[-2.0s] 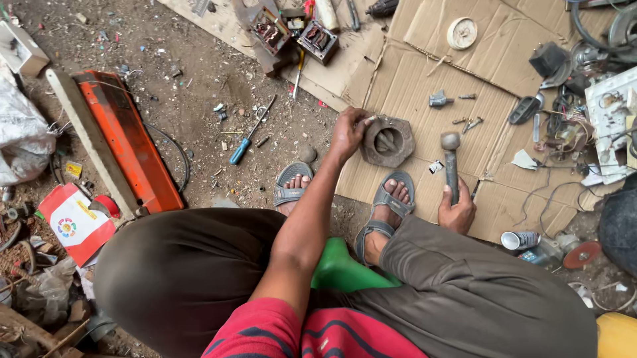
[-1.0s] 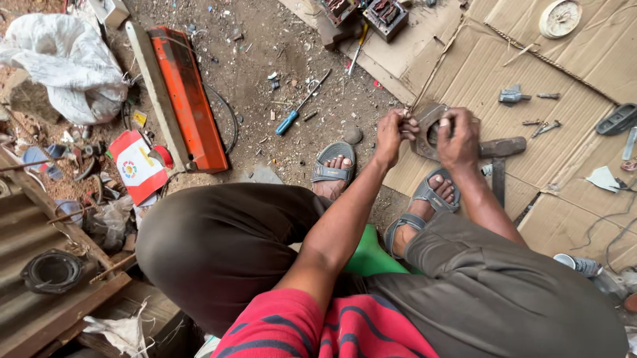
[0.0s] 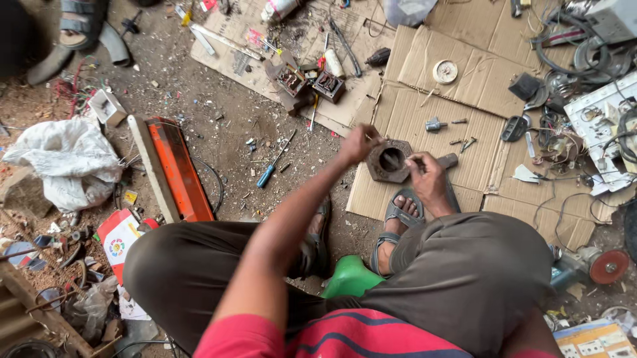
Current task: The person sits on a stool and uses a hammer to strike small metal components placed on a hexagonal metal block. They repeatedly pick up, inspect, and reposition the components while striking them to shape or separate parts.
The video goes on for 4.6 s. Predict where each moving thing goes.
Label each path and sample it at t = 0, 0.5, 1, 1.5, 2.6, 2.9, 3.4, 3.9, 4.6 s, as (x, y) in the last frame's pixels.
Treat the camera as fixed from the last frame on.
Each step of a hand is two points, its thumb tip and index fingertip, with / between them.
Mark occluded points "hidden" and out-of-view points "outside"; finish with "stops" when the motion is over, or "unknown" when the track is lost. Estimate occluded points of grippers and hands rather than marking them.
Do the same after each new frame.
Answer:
small brass component: (377, 140) (248, 139) (257, 199) (263, 191) (285, 170) (289, 165) (314, 118) (408, 130) (412, 138)
small dark metal sleeve: (285, 167) (285, 167) (285, 167) hidden (404, 117) (409, 129) (412, 130) (419, 133) (415, 148)
left hand: (382, 139)/(376, 142) (248, 136)/(245, 141) (257, 199)/(260, 199) (261, 194)/(263, 195) (283, 172)/(285, 172) (287, 166)/(289, 165) (309, 119)/(314, 118) (404, 130)/(402, 129) (410, 142)/(409, 141)
right hand: (407, 161)/(409, 159) (474, 124)/(473, 120) (298, 153)/(297, 156) (282, 155)/(282, 155) (402, 116)/(405, 114) (400, 126)/(398, 124) (405, 106)/(404, 100) (417, 146)/(417, 125) (418, 140)/(425, 131)

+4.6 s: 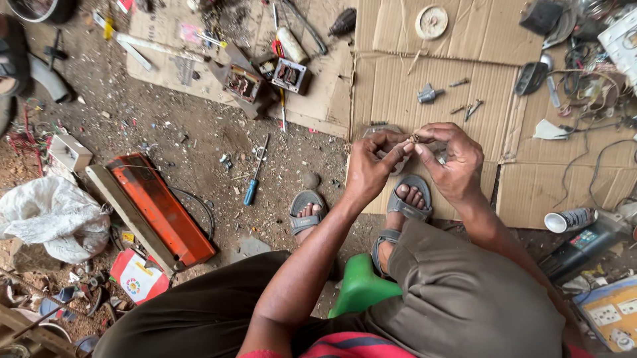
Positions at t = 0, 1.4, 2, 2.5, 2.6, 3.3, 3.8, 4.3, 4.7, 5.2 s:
small brass component: (411, 141) (412, 154) (414, 160) (416, 166) (415, 168) (415, 171) (418, 175) (424, 179) (375, 158) (362, 141)
small dark metal sleeve: (418, 139) (418, 152) (421, 160) (427, 164) (429, 165) (436, 171) hidden hidden hidden hidden
left hand: (409, 146)/(408, 142) (406, 158)/(412, 152) (407, 165)/(411, 158) (415, 173)/(415, 162) (415, 175)/(417, 163) (415, 179)/(419, 168) (412, 186)/(416, 174) (413, 188)/(423, 180) (380, 159)/(380, 153) (360, 143)/(360, 135)
right hand: (418, 145)/(425, 133) (419, 160)/(419, 147) (429, 167)/(425, 151) (425, 169)/(426, 160) (430, 165)/(429, 159) (436, 179)/(432, 162) (428, 174)/(427, 165) (432, 172)/(427, 172) (440, 169)/(453, 155) (448, 175)/(452, 167)

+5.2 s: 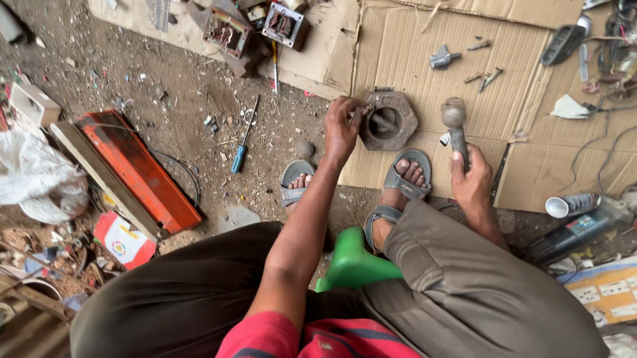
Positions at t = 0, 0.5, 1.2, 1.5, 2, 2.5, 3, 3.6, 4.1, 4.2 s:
small sledge hammer: (457, 136) (396, 123) (398, 117) (409, 116) (413, 126) (414, 120) (403, 117) (506, 118) (511, 140) (511, 140)
small brass component: (363, 109) (364, 107) (369, 101) (371, 102) (375, 105) hidden hidden (353, 118) (357, 131) (359, 136)
left hand: (361, 111)/(361, 103) (364, 107)/(361, 101) (371, 105)/(363, 102) (368, 109)/(364, 105) (368, 108)/(368, 102) (369, 109)/(367, 103) (371, 108)/(369, 103) (350, 101)/(351, 99) (353, 114)/(356, 114) (362, 123)/(367, 116)
right hand: (453, 150)/(458, 142) (403, 137)/(411, 110) (407, 138)/(412, 112) (414, 136)/(421, 110) (411, 140)/(419, 114) (411, 138)/(418, 111) (407, 138)/(412, 115) (509, 137)/(530, 121) (464, 153)/(469, 133) (462, 145)/(459, 129)

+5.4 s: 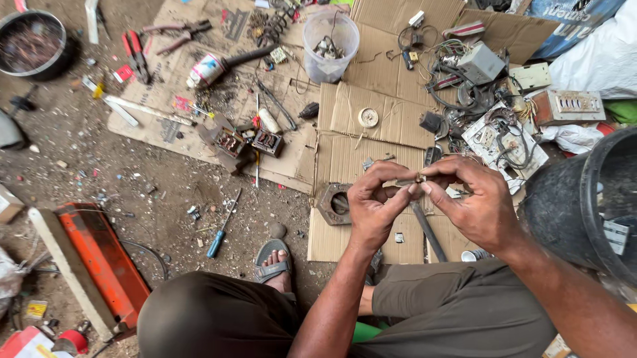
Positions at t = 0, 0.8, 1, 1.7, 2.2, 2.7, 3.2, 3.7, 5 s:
small brass component: (416, 180) (414, 173) (418, 174) (414, 166) (417, 168) (414, 166) (411, 165) (414, 174) (413, 177)
left hand: (411, 188)/(410, 175) (411, 184)/(409, 172) (416, 185)/(413, 174) (409, 172)/(413, 167) (414, 177)/(413, 170) (406, 171)/(414, 169) (404, 171)/(410, 170) (412, 178)/(411, 170) (408, 179)/(408, 172)
right hand: (426, 188)/(426, 171) (423, 177)/(421, 166) (424, 177)/(426, 167) (418, 168)/(422, 160) (418, 171)/(424, 159) (418, 170)/(423, 160) (419, 176)/(415, 163) (416, 175)/(423, 167) (421, 184)/(421, 174)

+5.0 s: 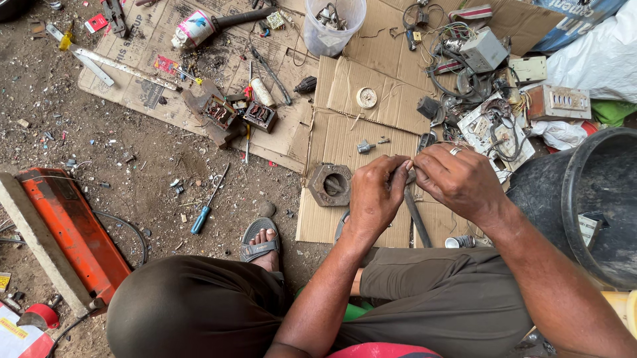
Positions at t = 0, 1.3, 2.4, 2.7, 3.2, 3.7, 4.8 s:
small brass component: (411, 164) (412, 166) (431, 163) (431, 165) (430, 173) (435, 174) (423, 180)
left hand: (407, 165)/(407, 159) (409, 168)/(409, 158) (427, 174)/(423, 163) (429, 177)/(421, 164) (421, 175)/(422, 167) (428, 185)/(431, 169) (415, 187)/(418, 179)
right hand: (417, 172)/(419, 161) (418, 173)/(424, 160) (440, 164)/(444, 154) (436, 168)/(443, 158) (434, 180)/(440, 166) (439, 182)/(445, 169) (428, 184)/(433, 179)

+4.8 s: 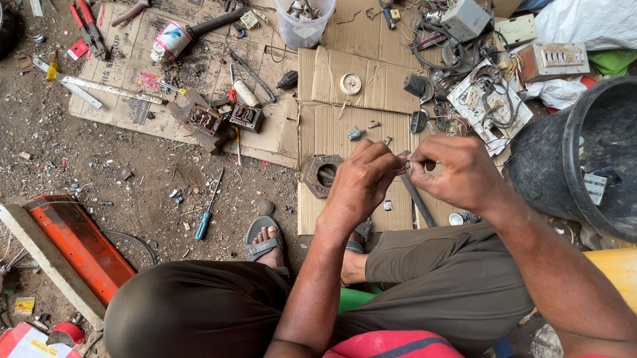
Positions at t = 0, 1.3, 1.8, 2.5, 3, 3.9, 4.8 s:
small brass component: (406, 164) (409, 161) (411, 158) (415, 157) (416, 153) (416, 150) (303, 124)
left hand: (398, 172)/(400, 164) (407, 173)/(404, 157) (409, 172)/(403, 157) (413, 169)/(410, 157) (412, 161)/(415, 156) (409, 157)/(413, 156) (301, 130)/(303, 129)
right hand: (413, 167)/(417, 162) (416, 171)/(415, 153) (419, 160)/(419, 148) (417, 157)/(436, 145) (427, 151)/(443, 134) (423, 153)/(438, 136) (407, 172)/(403, 163)

